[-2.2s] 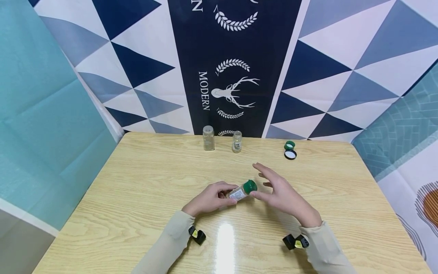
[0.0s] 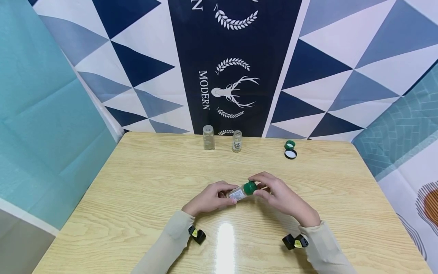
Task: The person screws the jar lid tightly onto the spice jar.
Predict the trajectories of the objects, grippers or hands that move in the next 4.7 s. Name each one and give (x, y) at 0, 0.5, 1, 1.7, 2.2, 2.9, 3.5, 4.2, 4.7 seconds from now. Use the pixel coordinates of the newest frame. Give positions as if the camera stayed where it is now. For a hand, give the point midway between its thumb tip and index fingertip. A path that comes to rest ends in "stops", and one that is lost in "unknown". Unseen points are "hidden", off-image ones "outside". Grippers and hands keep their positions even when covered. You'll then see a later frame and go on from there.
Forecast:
small labeled glass spice jar: (238, 194) (238, 194) (238, 195) (237, 194) (235, 194) (233, 194) (227, 190) (216, 181) (211, 177)
green jar lid: (250, 187) (249, 188) (250, 189) (247, 187) (244, 186) (235, 184) (228, 180) (216, 171) (211, 167)
left hand: (245, 194) (245, 195) (245, 196) (243, 195) (240, 192) (236, 191) (231, 187) (221, 178) (216, 173)
right hand: (258, 186) (258, 188) (258, 188) (255, 184) (252, 185) (245, 190) (238, 188) (227, 180) (223, 177)

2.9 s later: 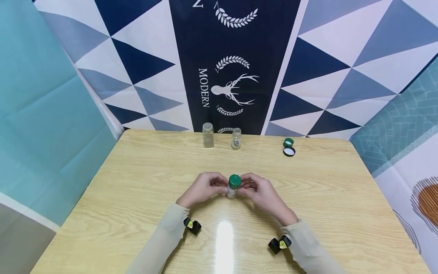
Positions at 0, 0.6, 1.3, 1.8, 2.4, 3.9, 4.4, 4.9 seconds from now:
small labeled glass spice jar: (233, 190) (227, 187) (216, 178) (211, 174) (207, 170) (194, 160) (190, 157) (186, 155)
green jar lid: (235, 181) (227, 177) (216, 168) (211, 163) (206, 160) (192, 150) (188, 148) (184, 146)
left hand: (236, 188) (231, 183) (220, 175) (215, 170) (211, 167) (197, 159) (193, 156) (189, 155)
right hand: (245, 187) (237, 185) (227, 177) (223, 174) (217, 170) (205, 159) (201, 156) (198, 153)

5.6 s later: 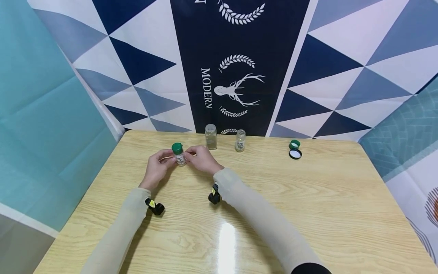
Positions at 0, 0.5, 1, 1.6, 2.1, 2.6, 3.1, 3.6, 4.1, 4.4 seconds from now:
square glass spice jar with shaker top: (211, 137) (211, 137) (211, 137) (211, 137) (211, 137) (211, 137) (211, 137) (211, 140) (211, 146) (211, 149)
left hand: (182, 156) (178, 158) (169, 166) (186, 154) (199, 132) (202, 125) (206, 134) (208, 137) (213, 140) (215, 143)
right hand: (190, 155) (187, 155) (192, 159) (216, 159) (224, 146) (223, 137) (222, 134) (221, 136) (221, 143) (222, 148)

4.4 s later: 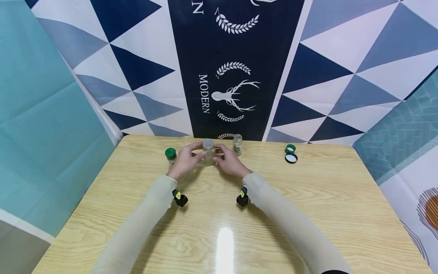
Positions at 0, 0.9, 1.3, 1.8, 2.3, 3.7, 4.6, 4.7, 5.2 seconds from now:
square glass spice jar with shaker top: (209, 152) (212, 161) (214, 165) (216, 167) (220, 172) (226, 183) (231, 190) (232, 191) (234, 195)
left hand: (212, 147) (216, 156) (217, 159) (220, 164) (223, 168) (229, 180) (234, 187) (235, 187) (237, 191)
right hand: (220, 152) (223, 163) (225, 167) (227, 170) (231, 175) (237, 187) (243, 194) (243, 195) (245, 199)

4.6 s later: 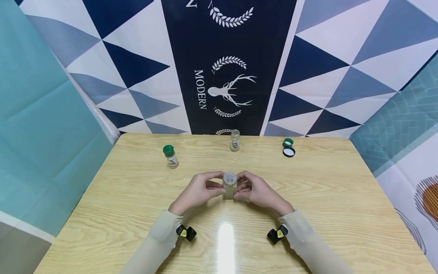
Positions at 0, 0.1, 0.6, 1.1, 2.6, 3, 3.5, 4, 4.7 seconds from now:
square glass spice jar with shaker top: (229, 186) (230, 186) (232, 190) (233, 192) (233, 196) stops
left hand: (232, 182) (233, 183) (236, 187) (236, 189) (239, 199) (239, 200) stops
right hand: (241, 189) (242, 190) (243, 194) (245, 195) (255, 183) (280, 152) (312, 133) (305, 142) (298, 150)

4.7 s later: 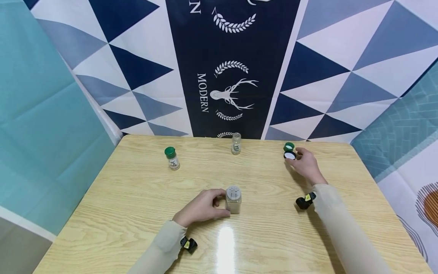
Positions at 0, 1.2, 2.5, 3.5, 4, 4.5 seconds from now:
black jar lid with white liner: (290, 156) (283, 162) (260, 177) (248, 188) (246, 188) (244, 189)
right hand: (299, 154) (290, 162) (268, 178) (256, 189) (252, 190) (249, 190)

